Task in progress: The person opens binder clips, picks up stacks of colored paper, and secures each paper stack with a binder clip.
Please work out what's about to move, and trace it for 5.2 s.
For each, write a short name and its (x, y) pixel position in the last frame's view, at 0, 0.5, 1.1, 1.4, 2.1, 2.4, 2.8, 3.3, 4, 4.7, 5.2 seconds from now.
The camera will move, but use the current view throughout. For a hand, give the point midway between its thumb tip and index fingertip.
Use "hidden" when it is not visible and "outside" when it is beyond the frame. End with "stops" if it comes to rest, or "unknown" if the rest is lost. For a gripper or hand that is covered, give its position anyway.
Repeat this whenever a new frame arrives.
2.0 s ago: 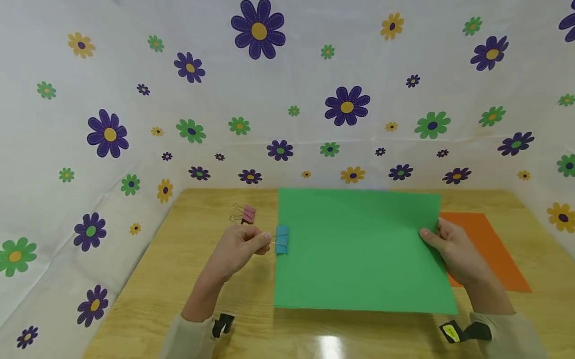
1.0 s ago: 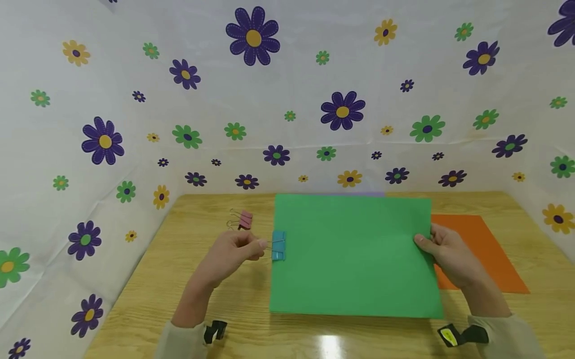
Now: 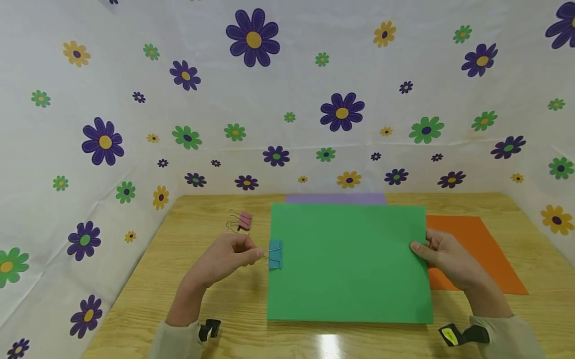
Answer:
green paper stack: (349, 262) (348, 265) (345, 274) (344, 278) (345, 292) (345, 298) (346, 305) stops
blue binder clip: (275, 254) (274, 257) (272, 266) (272, 270) (274, 284) (274, 289) (275, 297) (276, 298) (276, 301) (277, 298) (280, 297)
left hand: (252, 251) (249, 255) (247, 264) (249, 269) (254, 283) (254, 287) (252, 294) (252, 293) (256, 290) (259, 288) (260, 287)
right hand: (392, 237) (392, 239) (389, 249) (389, 254) (392, 273) (400, 277) (404, 277) (403, 280) (395, 286) stops

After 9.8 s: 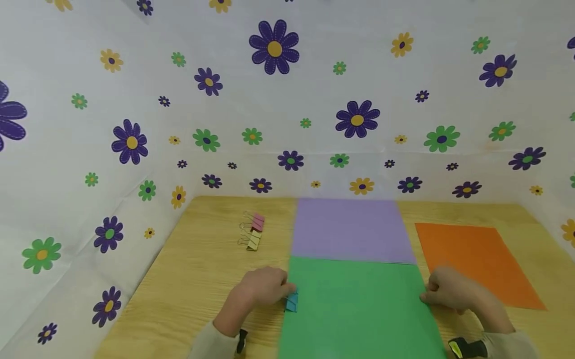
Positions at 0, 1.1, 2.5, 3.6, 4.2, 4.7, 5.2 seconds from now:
left hand: (278, 284) (270, 278) (275, 282) (236, 236) (239, 241) stops

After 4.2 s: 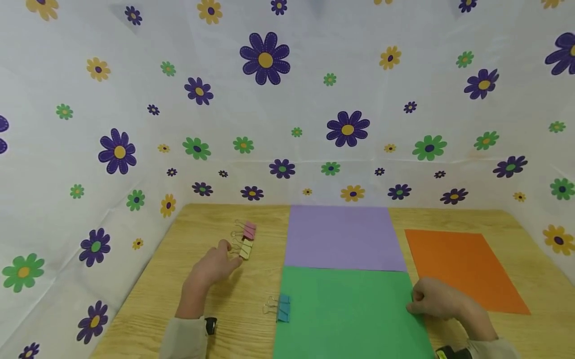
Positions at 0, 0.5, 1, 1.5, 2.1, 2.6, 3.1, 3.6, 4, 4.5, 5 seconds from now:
right hand: (398, 301) (398, 301) (396, 299) (383, 276) (352, 231) (346, 231) (342, 235) stops

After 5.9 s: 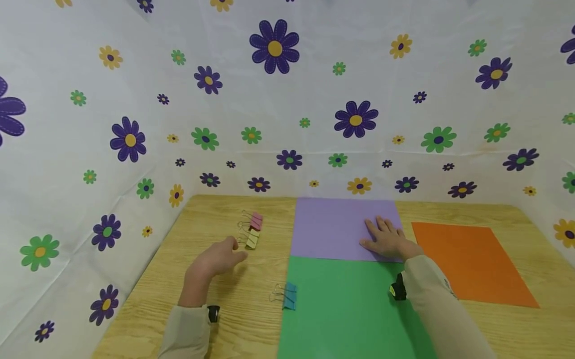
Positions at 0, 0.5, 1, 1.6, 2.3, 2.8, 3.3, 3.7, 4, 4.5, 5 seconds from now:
yellow binder clip: (252, 239) (252, 239) (252, 239) (252, 239) (253, 239) (252, 241) (253, 242) (252, 243) (249, 242) (249, 248) (253, 252)
left hand: (236, 247) (234, 242) (230, 227) (239, 229) (239, 229) (238, 228) (236, 230) (236, 230) (236, 229) (238, 236) (241, 243)

